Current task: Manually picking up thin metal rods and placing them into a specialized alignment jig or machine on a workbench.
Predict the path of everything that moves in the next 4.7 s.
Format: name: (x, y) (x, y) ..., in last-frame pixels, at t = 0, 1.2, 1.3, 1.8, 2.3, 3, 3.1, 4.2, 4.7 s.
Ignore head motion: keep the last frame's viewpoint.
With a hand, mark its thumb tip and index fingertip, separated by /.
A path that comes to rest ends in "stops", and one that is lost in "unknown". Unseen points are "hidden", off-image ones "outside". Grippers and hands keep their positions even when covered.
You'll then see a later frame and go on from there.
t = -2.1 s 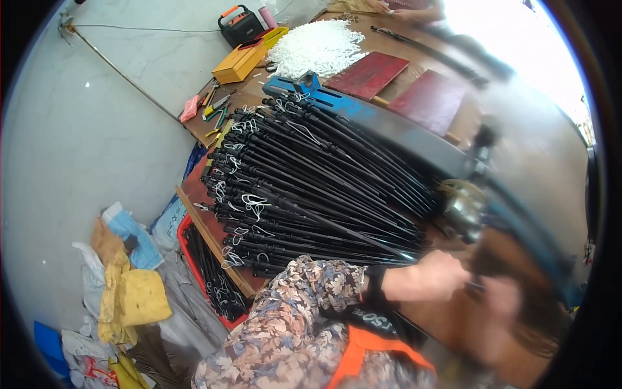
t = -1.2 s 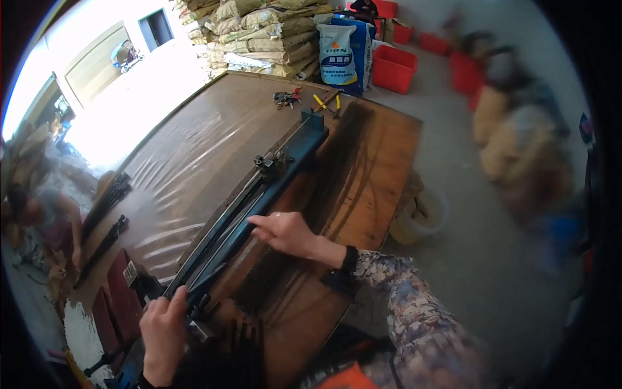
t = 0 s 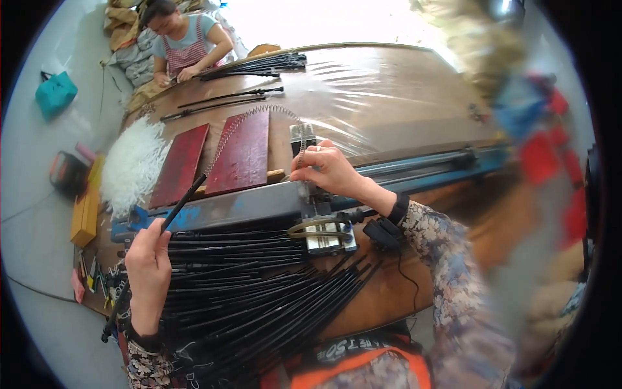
black umbrella shaft: (151, 243) (235, 198) (239, 195) (247, 200) (218, 181) hidden hidden hidden hidden
black umbrella shaft: hidden hidden hidden hidden hidden (313, 336) (316, 340) (340, 255) (363, 234)
long coil spring: (264, 108) (371, 174) (373, 174) hidden hidden hidden hidden hidden hidden
long coil spring: hidden hidden hidden hidden hidden hidden hidden (456, 240) (464, 220)
left hand: (164, 232)/(162, 217) (304, 185)/(294, 189) (301, 184)/(290, 189) (295, 191)/(285, 196) (250, 180)/(249, 174) (347, 312)/(344, 311) (349, 314)/(346, 313) (367, 259)/(375, 250) (382, 237)/(395, 228)
right hand: (292, 177)/(296, 173) (448, 164)/(447, 158) (438, 172)/(436, 163) (386, 222)/(384, 207) (407, 265)/(409, 254) (391, 257)/(390, 256) (392, 257)/(391, 259) (426, 244)/(430, 224) (452, 205)/(456, 195)

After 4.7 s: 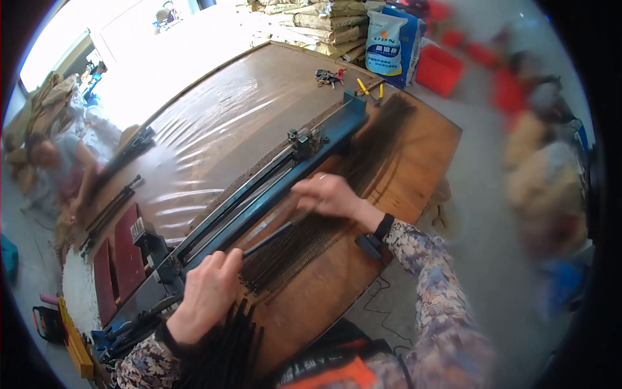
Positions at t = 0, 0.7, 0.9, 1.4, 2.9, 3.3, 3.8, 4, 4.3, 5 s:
black umbrella shaft: (199, 277) (143, 298) (157, 294) (85, 312) (164, 326) (169, 319) (182, 321) (177, 315) (134, 318) (121, 320)
long coil spring: (326, 199) (267, 215) (246, 231) (181, 224) (277, 228) (279, 237) hidden hidden hidden hidden
left hand: (225, 271)/(229, 257) (172, 282)/(173, 263) (167, 290)/(169, 273) (97, 303)/(88, 291) (223, 282)/(216, 286) (224, 282)/(217, 287) (219, 290)/(214, 297) (214, 284)/(211, 288) (167, 303)/(159, 296) (345, 369)/(339, 367)
right hand: (300, 195)/(299, 183) (262, 230)/(255, 219) (230, 249)/(225, 235) (239, 215)/(238, 210) (343, 170)/(344, 169) (339, 199)/(327, 190) (322, 270)/(309, 261) (315, 266)/(305, 257) (367, 334)/(360, 330) (359, 323)/(359, 321)

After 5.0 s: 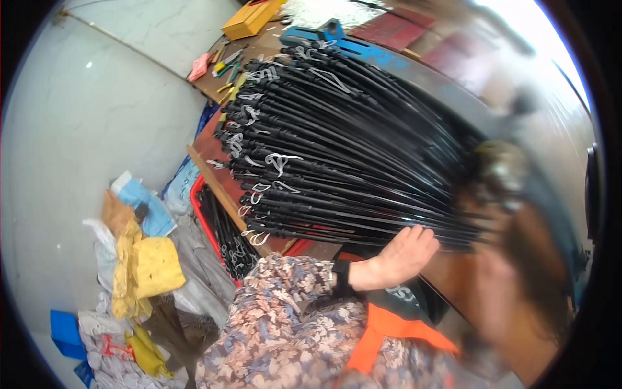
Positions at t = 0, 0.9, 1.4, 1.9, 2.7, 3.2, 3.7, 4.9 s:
black umbrella shaft: (364, 233) (382, 179) (390, 190) (488, 150) (503, 129) (388, 28) (364, 51) (460, 79)
long coil spring: hidden (505, 242) (497, 255) (518, 271) (546, 244) (558, 67) (519, 108) (536, 160)
left hand: (424, 254)/(427, 247) (384, 185)/(425, 182) (402, 206)/(429, 201) (485, 167)/(508, 171) (505, 144)/(525, 153) (415, 35)/(428, 20) (402, 63)/(408, 52) (498, 119)/(487, 112)
right hand: (482, 259)/(480, 259) (477, 236)/(477, 209) (459, 238)/(467, 222) (509, 226)/(539, 210) (535, 210)/(555, 198) (523, 137)/(525, 135) (540, 159)/(542, 158) (538, 232)/(546, 221)

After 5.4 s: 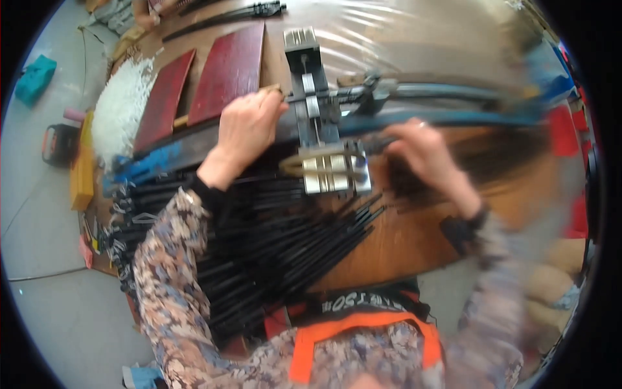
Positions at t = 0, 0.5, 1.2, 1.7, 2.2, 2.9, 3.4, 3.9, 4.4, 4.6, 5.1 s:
black umbrella shaft: (219, 122) (189, 94) hidden hidden hidden hidden hidden hidden hidden hidden hidden
black umbrella shaft: hidden hidden (289, 271) (311, 241) (352, 234) (363, 145) (306, 146) (74, 220) (76, 240) (88, 238) (107, 225)
long coil spring: hidden hidden hidden (467, 201) (481, 209) (484, 180) (470, 178) outside outside outside (336, 71)
left hand: (281, 107)/(270, 108) (325, 233)/(325, 229) (362, 235)/(362, 225) (358, 233)/(370, 217) (380, 228)/(400, 208) (381, 153)/(417, 142) (333, 145)/(386, 128) (78, 181)/(68, 148) (86, 215)/(76, 191) (99, 214)/(89, 191) (142, 188)/(135, 169)
right hand: (397, 151)/(393, 136) (397, 200)/(386, 192) (404, 187)/(396, 187) (423, 214)/(422, 198) (429, 205)/(440, 173) (453, 154)/(459, 140) (427, 153)/(432, 134) (366, 76)/(358, 76) (314, 88)/(320, 85) (315, 95)/(320, 90) (444, 90)/(448, 92)

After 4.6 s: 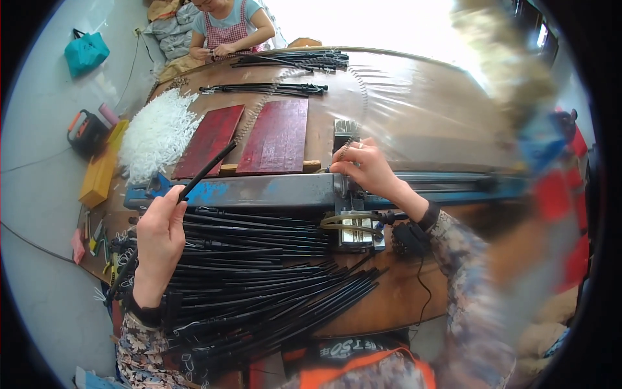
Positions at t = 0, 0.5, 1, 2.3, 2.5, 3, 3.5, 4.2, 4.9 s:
black umbrella shaft: (163, 216) (168, 216) (245, 180) (253, 158) (256, 156) hidden hidden hidden hidden
black umbrella shaft: hidden hidden hidden hidden hidden (233, 274) (284, 279) (347, 202) (292, 194)
long coil spring: (316, 53) (345, 151) (395, 173) hidden hidden hidden hidden hidden hidden
long coil spring: hidden hidden hidden hidden hidden hidden (437, 261) (460, 231) (424, 217)
left hand: (181, 203)/(181, 184) (207, 199)/(205, 185) (322, 180)/(308, 181) (299, 167)/(294, 162) (284, 204)/(281, 196) (291, 269)/(287, 264) (362, 280)/(366, 263) (375, 215)/(405, 201) (321, 199)/(347, 182)
right hand: (333, 167)/(336, 165) (415, 168)/(418, 168) (461, 176)/(463, 180) (407, 265)/(405, 255) (405, 280)/(402, 275) (406, 262)/(407, 262) (389, 271)/(390, 264) (448, 224)/(461, 206) (429, 232)/(428, 221)

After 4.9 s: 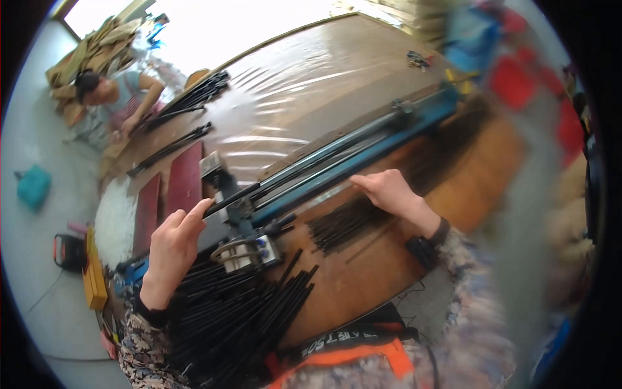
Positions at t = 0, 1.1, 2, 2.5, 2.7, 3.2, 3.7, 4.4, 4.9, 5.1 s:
black umbrella shaft: (175, 233) (170, 296) (182, 291) (183, 295) (185, 297) (196, 305) (181, 251) (164, 274) (177, 294) (181, 285)
long coil spring: (340, 177) (266, 195) (287, 221) (284, 236) (285, 240) (309, 225) (313, 178) (307, 223) (307, 216) (315, 231)
left hand: (205, 224)/(210, 201) (194, 281)/(189, 261) (209, 278)/(207, 259) (211, 286)/(208, 267) (213, 290)/(210, 271) (232, 302)/(233, 285) (219, 237)/(217, 224) (204, 265)/(205, 246) (210, 288)/(212, 260) (215, 281)/(225, 255)
right hand: (355, 187)/(346, 179) (266, 191)/(251, 180) (272, 211)/(245, 203) (254, 247)/(237, 237) (251, 257)/(243, 244) (272, 279)/(245, 272) (313, 208)/(304, 171) (294, 234)/(286, 232) (309, 233)/(301, 217) (299, 241)/(292, 226)

